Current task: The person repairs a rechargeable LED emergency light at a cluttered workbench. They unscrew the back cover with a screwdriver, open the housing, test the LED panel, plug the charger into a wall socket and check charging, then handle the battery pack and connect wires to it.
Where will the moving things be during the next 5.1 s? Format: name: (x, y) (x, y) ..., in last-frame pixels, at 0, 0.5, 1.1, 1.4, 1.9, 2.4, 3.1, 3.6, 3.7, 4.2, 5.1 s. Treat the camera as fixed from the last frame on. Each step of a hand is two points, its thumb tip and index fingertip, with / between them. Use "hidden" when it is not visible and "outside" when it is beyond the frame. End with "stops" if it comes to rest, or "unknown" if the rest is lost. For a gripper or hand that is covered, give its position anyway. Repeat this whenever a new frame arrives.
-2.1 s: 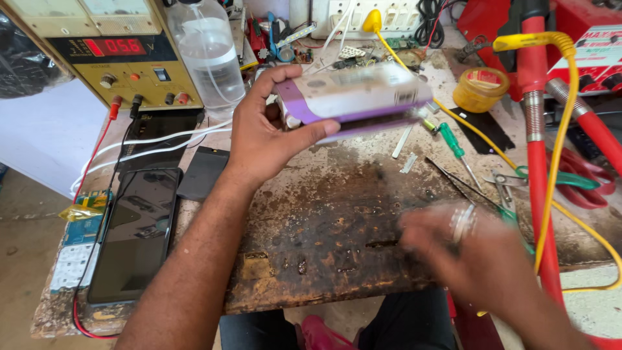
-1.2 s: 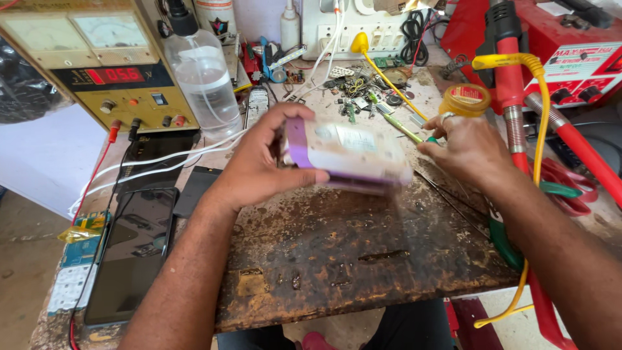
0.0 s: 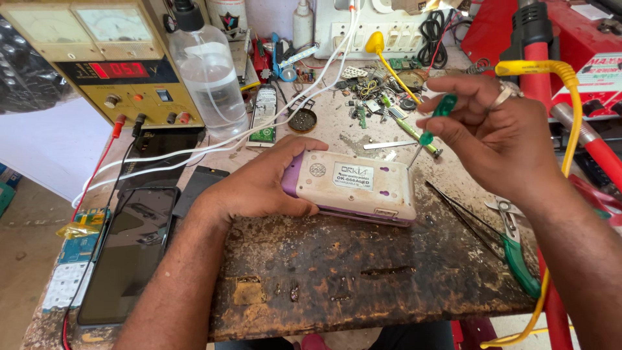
purple and white folding LED emergency light: (352, 187) (352, 187) (352, 185) (353, 186) (357, 185) (372, 185) (370, 183) (361, 185) (378, 183) (354, 188) (356, 184)
green-handled screwdriver: (431, 129) (429, 134) (443, 171) (435, 181) (437, 181) (392, 114) (312, 118) (311, 118) (325, 107) (304, 168) (306, 131)
left hand: (311, 213)/(327, 147) (311, 214)/(326, 149) (312, 214)/(326, 148) (312, 213)/(328, 148) (316, 212)/(327, 150) (335, 217)/(339, 139) (339, 215)/(345, 144) stops
right hand: (432, 127)/(430, 90) (427, 136)/(428, 105) (443, 183)/(461, 130) (440, 195)/(456, 146) (442, 193)/(464, 149) (398, 125)/(428, 57) (336, 127)/(333, 77) (336, 124)/(340, 76) (354, 115)/(370, 53) (344, 174)/(342, 123) (328, 143)/(336, 82)

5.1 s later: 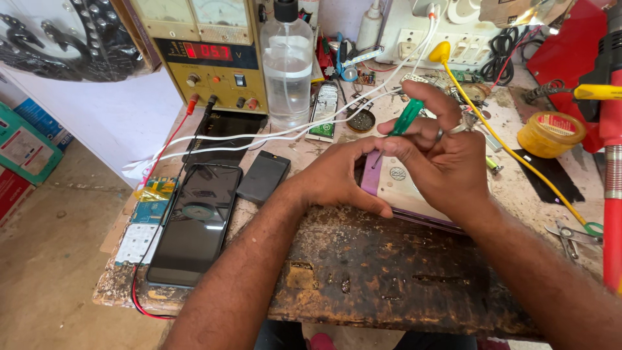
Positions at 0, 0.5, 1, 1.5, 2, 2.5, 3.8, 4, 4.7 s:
purple and white folding LED emergency light: (403, 190) (398, 192) (426, 190) (476, 135) (456, 164) (406, 151) (397, 184) (398, 183) (409, 161)
green-handled screwdriver: (398, 128) (390, 135) (526, 148) (534, 177) stops
left hand: (384, 216)/(392, 152) (383, 216)/(390, 148) (380, 222)/(393, 142) (409, 153)/(430, 119) (451, 189)/(414, 103) (349, 109)/(342, 77) (313, 86)/(357, 77) (317, 88)/(358, 77) (359, 117)/(381, 124)
right hand: (386, 145)/(406, 86) (373, 147)/(387, 101) (505, 163)/(514, 152) (574, 158)/(538, 132) (449, 174)/(510, 93) (453, 173)/(534, 108) (450, 243)/(519, 184) (424, 255)/(487, 185) (452, 212)/(508, 153)

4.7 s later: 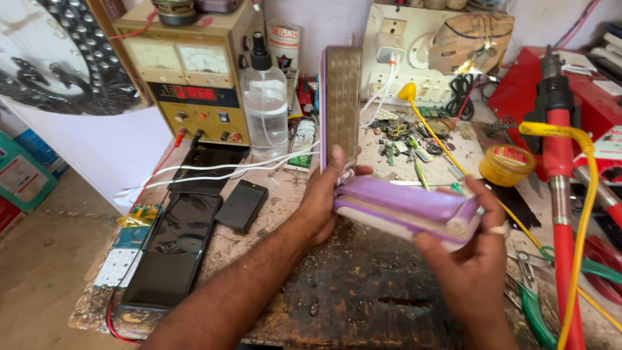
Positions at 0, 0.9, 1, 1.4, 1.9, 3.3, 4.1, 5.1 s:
purple and white folding LED emergency light: (381, 190) (362, 190) (362, 191) (357, 189) (355, 192) (358, 193) (374, 192) (371, 191)
left hand: (334, 149)/(358, 154) (326, 147)/(369, 162) (327, 148)/(370, 164) (322, 147)/(370, 164) (310, 148)/(369, 162) (313, 147)/(371, 167) (327, 148)/(341, 150) (357, 195)/(344, 111)
right hand: (419, 237)/(467, 182) (351, 233)/(433, 210) (348, 237)/(428, 216) (331, 265)/(421, 224) (344, 248)/(409, 228) (347, 234)/(423, 219) (403, 229)/(438, 185) outside

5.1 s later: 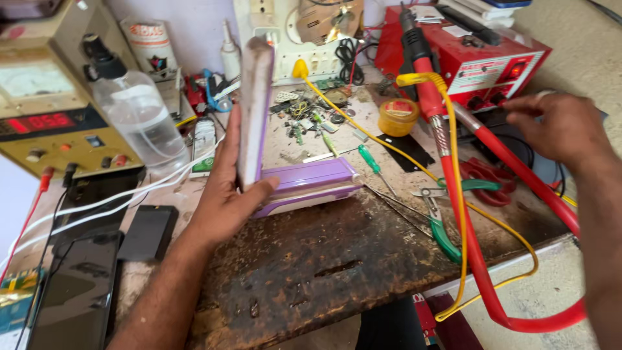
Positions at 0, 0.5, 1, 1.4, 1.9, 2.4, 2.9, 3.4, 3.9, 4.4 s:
purple and white folding LED emergency light: (287, 175) (314, 164) (324, 184) (334, 158) (297, 154) (287, 132) (275, 132) (279, 129) (268, 129) (257, 130)
black power cord: hidden hidden hidden (433, 213) (390, 214) (323, 210) (333, 165) (315, 173) (315, 162) (354, 158)
left hand: (276, 183)/(234, 103) (290, 216)/(290, 144) (320, 229)/(322, 166) (318, 206)/(310, 130) (279, 158)/(302, 151) (256, 125)/(285, 122) (234, 134)/(281, 127) (259, 137)/(268, 117) (255, 132)/(257, 109) (235, 139)/(259, 120)
right hand: (507, 117)/(509, 105) (489, 134)/(483, 119) (560, 103)/(544, 83) (455, 164)/(425, 156) (375, 158)/(359, 142) (319, 182)/(324, 156) (338, 177)/(334, 159) (323, 186)/(329, 168) (320, 173)/(318, 159) (328, 111)/(317, 106)

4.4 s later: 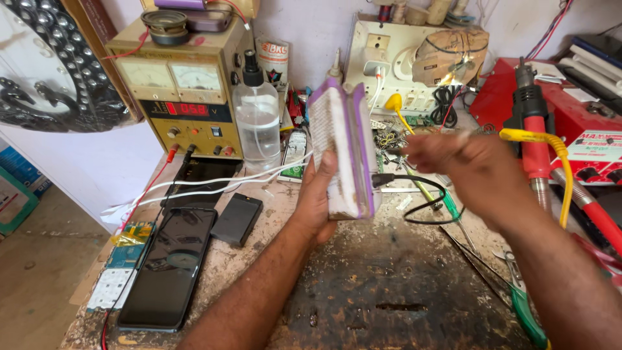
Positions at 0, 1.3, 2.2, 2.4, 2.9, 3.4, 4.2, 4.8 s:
purple and white folding LED emergency light: (344, 151) (323, 158) (321, 153) (320, 153) (319, 152) (326, 159) (328, 170) (328, 171)
black power cord: (435, 199) (391, 205) (376, 154) (381, 162) (372, 162) (374, 176) (369, 176) (366, 173)
white USB charger with cables: (376, 68) (368, 95) (358, 141) stops
left hand: (327, 155)/(345, 141) (308, 150)/(300, 133) (302, 144)/(300, 131) (300, 142)/(297, 129) (299, 143)/(297, 126) (312, 142)/(309, 135) (316, 140)/(315, 138) (313, 140)/(316, 139)
right hand: (419, 148)/(408, 141) (379, 87)/(385, 111) (385, 73)/(379, 76) (384, 66)/(380, 71) (383, 59)/(376, 65) (382, 55)/(380, 63) (382, 56)/(376, 74) (382, 56)/(375, 75)

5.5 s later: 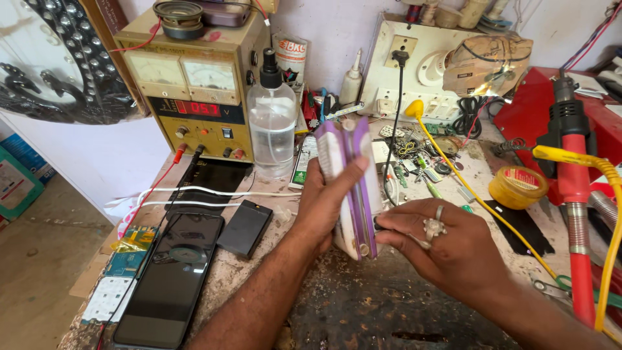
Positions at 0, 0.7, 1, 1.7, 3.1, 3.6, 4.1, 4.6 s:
black power cord: (387, 175) (391, 155) (392, 153) (393, 171) (392, 184) (393, 181) (393, 183) (387, 180)
left hand: (361, 164)/(342, 157) (371, 173)/(334, 162) (375, 172)/(345, 157) (375, 173)/(344, 161) (369, 172)/(343, 163) (373, 178)/(347, 164) (369, 174)/(345, 164) (370, 174)/(345, 163)
right hand: (383, 241)/(382, 218) (399, 232)/(399, 217) (394, 234)/(402, 223) (419, 224)/(422, 212) (466, 172)/(435, 188) (404, 55)/(392, 78) (403, 69)/(393, 86) (400, 64)/(389, 82)

